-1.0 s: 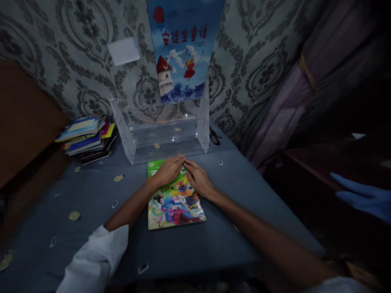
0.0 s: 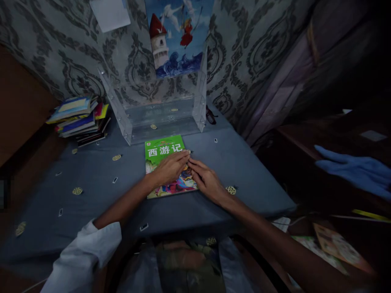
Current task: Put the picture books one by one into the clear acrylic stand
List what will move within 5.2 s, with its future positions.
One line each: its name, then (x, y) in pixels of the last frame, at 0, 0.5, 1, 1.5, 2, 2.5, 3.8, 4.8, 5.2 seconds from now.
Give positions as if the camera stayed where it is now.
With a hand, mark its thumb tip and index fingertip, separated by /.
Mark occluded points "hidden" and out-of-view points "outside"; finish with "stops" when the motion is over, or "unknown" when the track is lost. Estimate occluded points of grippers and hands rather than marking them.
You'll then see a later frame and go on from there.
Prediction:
green Journey to the West picture book: (169, 164) (169, 164) (169, 164) (169, 164) (169, 164) (169, 166) (171, 154) (169, 84) (180, 7)
left hand: (185, 165)/(191, 158) (191, 188)/(197, 177) (188, 207)/(194, 189) (165, 211)/(165, 190) (160, 168)/(160, 157) (150, 152)/(149, 144) (126, 131)/(140, 130) (128, 75)/(141, 96) outside/(151, 14)
right hand: (192, 171)/(181, 163) (199, 196)/(189, 181) (204, 205)/(193, 188) (187, 204)/(173, 192) (167, 166)/(160, 159) (178, 158)/(173, 148) (196, 141)/(191, 129) (203, 89)/(193, 84) (210, 6)/(198, 14)

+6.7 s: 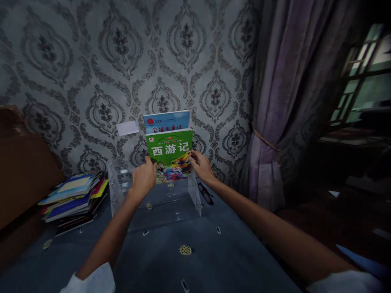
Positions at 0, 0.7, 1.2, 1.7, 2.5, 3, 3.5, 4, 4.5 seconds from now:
left hand: (155, 164)/(149, 162) (153, 161)/(150, 161) (153, 158)/(147, 152) (151, 155)/(147, 143) (151, 155)/(147, 144) unknown

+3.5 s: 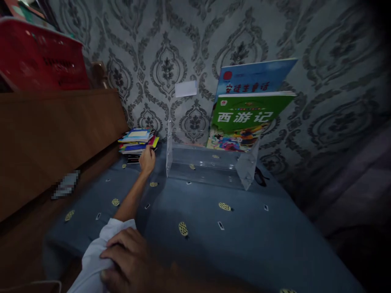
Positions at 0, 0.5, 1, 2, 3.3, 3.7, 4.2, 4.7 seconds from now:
blue carp picture book: (136, 136) (135, 136) (134, 137) (140, 198) (173, 209) (182, 201) (188, 203) (189, 203)
left hand: (151, 150)/(152, 146) (145, 144)/(143, 137) (140, 141)/(140, 143) (135, 195)/(135, 185) (193, 200)/(192, 190) (201, 193)/(201, 187) (207, 231)/(210, 209) (209, 224)/(210, 214)
right hand: outside/(91, 263) (104, 224)/(102, 213) (95, 245)/(96, 232) (171, 216)/(170, 223) (194, 244)/(188, 214) (202, 229)/(198, 206) (217, 221)/(209, 208) (218, 218)/(211, 216)

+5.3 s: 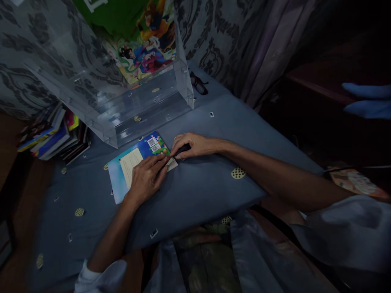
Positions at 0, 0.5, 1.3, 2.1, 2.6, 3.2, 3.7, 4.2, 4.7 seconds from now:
blue carp picture book: (141, 166) (141, 166) (140, 168) (146, 171) (145, 174) (144, 175) (144, 174) (146, 174) (137, 177)
left hand: (167, 166)/(171, 159) (167, 166)/(170, 159) (120, 168)/(119, 161) (146, 198)/(143, 185) (157, 210)/(161, 196) (154, 209)/(161, 198) (155, 209)/(160, 199) (137, 192)/(135, 180) (144, 208)/(133, 191)
right hand: (175, 159)/(169, 158) (175, 160)/(170, 160) (175, 167)/(172, 168) (169, 140)/(163, 142) (169, 164)/(160, 165) (171, 198)/(161, 204) (172, 206)/(161, 209) (173, 211)/(162, 211) (165, 197)/(162, 200)

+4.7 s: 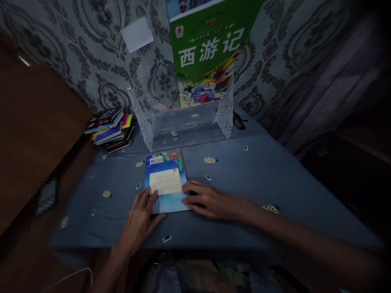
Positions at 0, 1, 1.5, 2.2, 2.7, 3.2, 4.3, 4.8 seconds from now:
left hand: (163, 210)/(158, 191) (171, 207)/(174, 195) (177, 169)/(179, 159) (163, 164)/(165, 155) (155, 164)/(157, 156) (151, 164)/(155, 156) (150, 166)/(148, 161) (148, 166)/(148, 163)
right hand: (189, 206)/(184, 208) (187, 200)/(181, 199) (187, 201)/(180, 199) (188, 199)/(179, 198) (179, 193)/(171, 193) (159, 166)/(155, 157) (169, 162)/(167, 154) (175, 184)/(171, 170)

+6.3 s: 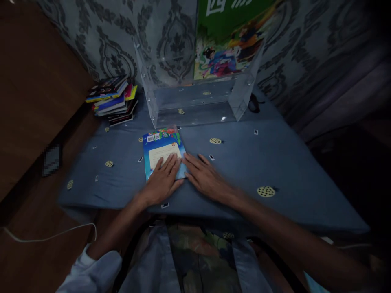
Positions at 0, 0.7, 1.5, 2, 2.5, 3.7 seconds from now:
blue carp picture book: (164, 154) (167, 156) (167, 157) (166, 157) (163, 156) (199, 159)
left hand: (182, 180)/(181, 160) (180, 138)/(184, 137) (178, 140)/(184, 136) (153, 136)/(152, 134) (151, 128)/(144, 130) (190, 160)/(191, 148)
right hand: (186, 173)/(179, 160) (119, 260)/(115, 244) unknown

